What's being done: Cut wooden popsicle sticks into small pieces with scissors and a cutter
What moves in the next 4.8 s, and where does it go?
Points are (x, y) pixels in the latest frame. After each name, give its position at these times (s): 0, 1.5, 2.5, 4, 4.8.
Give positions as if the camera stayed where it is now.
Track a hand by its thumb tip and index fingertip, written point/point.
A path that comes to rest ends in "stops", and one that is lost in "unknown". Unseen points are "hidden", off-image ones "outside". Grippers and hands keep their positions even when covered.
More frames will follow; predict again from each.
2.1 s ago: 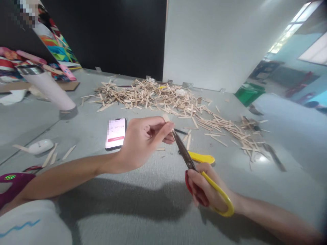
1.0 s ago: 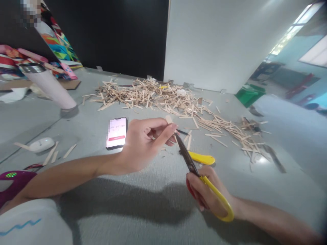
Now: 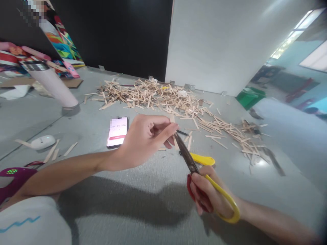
wooden popsicle stick: (174, 132) (171, 133) (171, 133) (170, 128) (167, 125)
left hand: (184, 127)/(178, 139) (181, 128)/(169, 142) (182, 129)/(171, 143) (177, 127)/(169, 136) (174, 122)/(166, 128)
right hand: (188, 172)/(201, 201) (193, 170)/(204, 202) (189, 169)/(211, 203) (196, 172)/(203, 202) (198, 181)/(205, 206)

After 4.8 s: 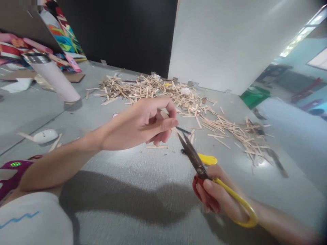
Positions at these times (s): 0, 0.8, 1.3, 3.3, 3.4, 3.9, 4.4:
scissors with red and yellow handles: (207, 178) (204, 183) (202, 182) hidden (213, 185) (207, 187) (204, 186)
wooden popsicle stick: (172, 122) (170, 137) (169, 139) (168, 127) (172, 142) (167, 149) (163, 147)
left hand: (179, 119)/(171, 125) (184, 132)/(172, 140) (184, 134)/(167, 144) (174, 125)/(166, 133) (174, 127)/(160, 139) (174, 137)/(159, 149) (181, 138)/(171, 141)
right hand: (202, 181)/(207, 205) (189, 184)/(208, 207) (186, 185)/(208, 205) unknown

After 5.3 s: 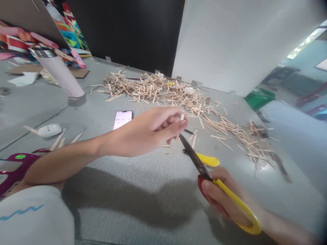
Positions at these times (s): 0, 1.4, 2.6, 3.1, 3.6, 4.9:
scissors with red and yellow handles: (210, 180) (213, 175) (216, 168) (217, 173) (214, 157) (207, 138)
wooden popsicle stick: (179, 127) (187, 124) (187, 118) (187, 119) (188, 117) (175, 151)
left hand: (190, 127)/(187, 130) (182, 138)/(189, 130) (184, 124)/(184, 127) (182, 127)/(183, 129) (183, 124)/(182, 125) (178, 153)/(175, 154)
right hand: (196, 182)/(216, 202) (199, 173)/(216, 202) (203, 169)/(214, 192) (208, 175)/(212, 194) (200, 157)/(207, 174) (205, 143)/(208, 139)

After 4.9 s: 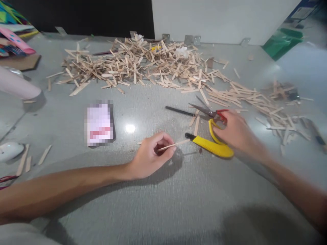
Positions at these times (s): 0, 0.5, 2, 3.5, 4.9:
yellow utility knife: (211, 146) (207, 148) (220, 130) (216, 164) (218, 159)
wooden popsicle stick: (173, 145) (170, 152) (171, 138) (176, 140) (175, 140)
left hand: (176, 147)/(172, 149) (180, 152)/(170, 154) (177, 144)/(172, 142) (180, 150)/(178, 143) (180, 148)/(179, 143)
right hand: (212, 123)/(215, 118) (204, 142)/(189, 143) (207, 122)/(201, 128) (192, 152)/(184, 147) (187, 144)/(184, 144)

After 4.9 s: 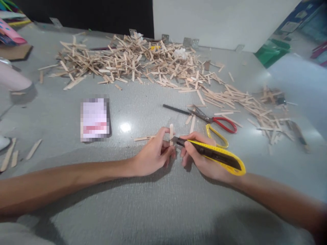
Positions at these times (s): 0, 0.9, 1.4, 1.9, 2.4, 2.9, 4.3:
yellow utility knife: (212, 154) (209, 168) (208, 168) (207, 165) (209, 162) (210, 160) (212, 162)
right hand: (183, 141)/(180, 141) (181, 154)/(180, 144) (181, 153)/(179, 145) (181, 150)/(179, 144) (182, 148)/(179, 144) (182, 144)/(180, 144) (185, 150)/(180, 140)

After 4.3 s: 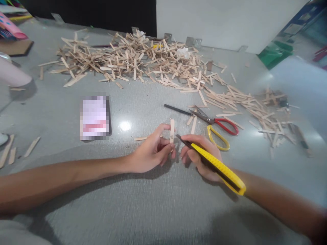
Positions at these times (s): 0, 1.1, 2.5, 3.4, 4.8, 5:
scissors with red and yellow handles: (211, 122) (211, 122) (211, 122) (211, 122) (211, 123) (211, 115)
yellow utility knife: (214, 164) (215, 143) (218, 146) (216, 140) (190, 173) (190, 173)
wooden popsicle stick: (172, 135) (174, 135) (173, 134) (175, 136) (158, 98) (137, 97)
left hand: (176, 146)/(175, 137) (176, 144)/(178, 136) (176, 144)/(177, 135) (178, 146)/(179, 137) (157, 86)/(144, 98) (151, 76)/(144, 89)
right hand: (186, 152)/(181, 141) (193, 137)/(183, 136) (191, 138)/(183, 135) (192, 137)/(183, 140) (221, 132)/(219, 128) (207, 125)/(215, 125)

